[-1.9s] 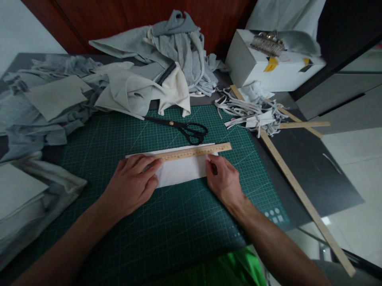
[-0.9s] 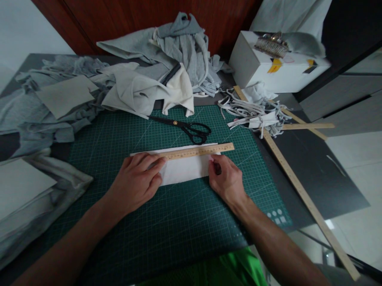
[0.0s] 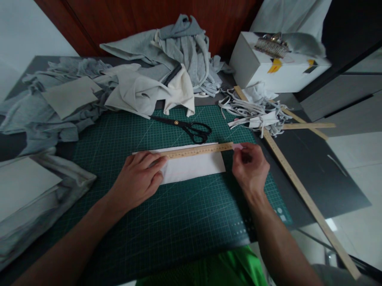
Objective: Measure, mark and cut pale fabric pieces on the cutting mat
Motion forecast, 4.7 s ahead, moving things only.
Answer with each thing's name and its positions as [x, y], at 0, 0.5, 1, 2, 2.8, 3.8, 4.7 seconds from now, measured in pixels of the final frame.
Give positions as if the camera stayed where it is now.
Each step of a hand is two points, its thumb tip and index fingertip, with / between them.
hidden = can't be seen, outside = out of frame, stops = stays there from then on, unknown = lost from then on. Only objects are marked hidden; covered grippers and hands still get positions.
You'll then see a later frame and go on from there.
short wooden ruler: [186, 153] [190, 153] [178, 150] [148, 178] [155, 185] [159, 185] [160, 184]
pink tailor's chalk: [238, 147] [229, 153] [232, 161] stops
left hand: [160, 171]/[170, 162] [143, 165]/[151, 157] [127, 157]/[131, 148] [135, 156]/[111, 126] [156, 174]/[160, 160] [156, 180]/[160, 161] [157, 180]/[160, 160]
right hand: [235, 149]/[237, 147] [230, 154]/[231, 152] [235, 158]/[234, 149] [153, 198]/[157, 200] [183, 175]/[174, 163] stops

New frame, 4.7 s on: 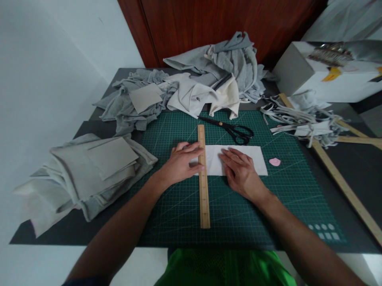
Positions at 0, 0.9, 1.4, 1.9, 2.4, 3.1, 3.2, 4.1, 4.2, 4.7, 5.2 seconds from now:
pink tailor's chalk: [275, 162] [275, 162] [275, 162] [279, 165] [277, 163] [209, 148] [208, 148] [210, 170] [210, 169] [207, 147] [209, 172]
right hand: [226, 167]/[217, 155] [227, 167]/[218, 155] [245, 158]/[237, 153] [274, 162]/[270, 159] [273, 162]/[276, 164] [210, 145]/[210, 145] [210, 146]/[210, 145] [211, 167]/[210, 169] [212, 165]/[211, 167] [209, 145]/[208, 146] [211, 167]/[209, 168]

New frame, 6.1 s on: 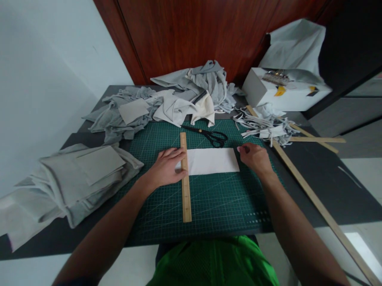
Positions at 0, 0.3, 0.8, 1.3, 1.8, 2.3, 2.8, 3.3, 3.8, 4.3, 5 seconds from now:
short wooden ruler: [185, 173] [185, 173] [185, 173] [185, 173] [185, 174] [186, 173] [204, 171] stops
black tailor's scissors: [206, 133] [206, 133] [212, 130] [229, 128] stops
left hand: [184, 171]/[187, 156] [184, 172]/[187, 155] [184, 171]/[187, 155] [184, 172]/[188, 155] [177, 167]/[188, 156] [177, 167]/[184, 150] [177, 166]/[184, 152] [177, 166]/[185, 156] [177, 166]/[186, 157] [200, 164]/[206, 159] [203, 169]/[206, 159]
right hand: [240, 149]/[241, 149] [217, 139]/[217, 136] [215, 136]/[215, 131] [230, 134]/[229, 129] [186, 180]/[188, 176] [185, 182]/[187, 175] [204, 178]/[204, 174] [205, 179]/[204, 171] [204, 179]/[204, 170] [204, 179]/[203, 169] [222, 170]/[218, 163]

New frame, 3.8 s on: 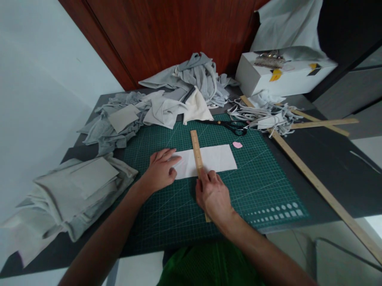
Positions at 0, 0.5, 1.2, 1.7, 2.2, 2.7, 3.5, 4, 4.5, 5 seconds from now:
pink tailor's chalk: [238, 145] [238, 145] [238, 145] [238, 145] [238, 145] [238, 145] [238, 145] [243, 145] [203, 151] [202, 149]
left hand: [172, 170]/[180, 160] [194, 165]/[201, 160] [198, 171]/[201, 160] [200, 171]/[202, 160] [200, 170]/[202, 160] [200, 171]/[202, 159] [200, 170]/[202, 159] [202, 173]/[203, 159] [202, 173]/[204, 158] [203, 174]/[204, 161]
right hand: [200, 181]/[200, 171] [200, 181]/[199, 171] [218, 170]/[214, 162] [218, 170]/[214, 162] [219, 170]/[214, 163] [218, 170]/[214, 162] [229, 160]/[224, 154] [237, 145]/[237, 145] [205, 149]/[205, 149] [204, 147]/[203, 149]

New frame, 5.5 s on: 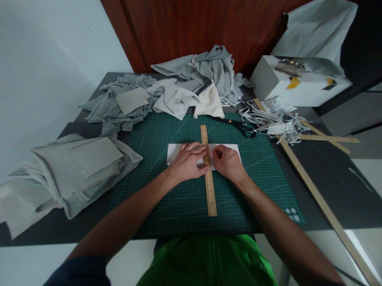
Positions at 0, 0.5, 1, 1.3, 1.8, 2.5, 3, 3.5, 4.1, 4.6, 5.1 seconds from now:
short wooden ruler: [208, 167] [207, 167] [208, 166] [208, 167] [207, 166] [206, 166] [220, 165] [227, 166] stops
pink tailor's chalk: [212, 153] [215, 148] [211, 147] [214, 167] [253, 153] stops
left hand: [208, 168]/[211, 154] [208, 168]/[210, 154] [208, 169]/[211, 153] [208, 168]/[210, 155] [204, 164]/[209, 154] [197, 160]/[207, 148] [199, 159]/[205, 151] [212, 157]/[206, 157] [216, 155]/[218, 154] [224, 163]/[226, 150] [226, 166]/[229, 148]
right hand: [213, 153]/[212, 156] [217, 148]/[215, 149] [213, 147]/[211, 149] [218, 164]/[217, 166] [257, 152]/[255, 154] [204, 164]/[200, 153] [220, 166]/[217, 153] [241, 171]/[234, 166] stops

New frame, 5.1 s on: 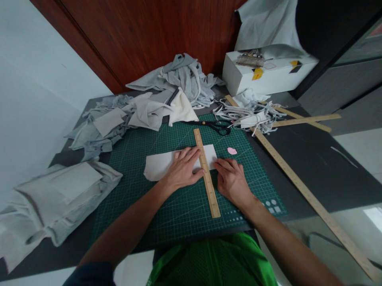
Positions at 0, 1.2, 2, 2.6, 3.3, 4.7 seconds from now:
right hand: [220, 173]/[211, 167] [220, 174]/[212, 167] [220, 174]/[211, 167] [221, 173]/[212, 167] [234, 154]/[232, 150] [234, 152]/[232, 154]

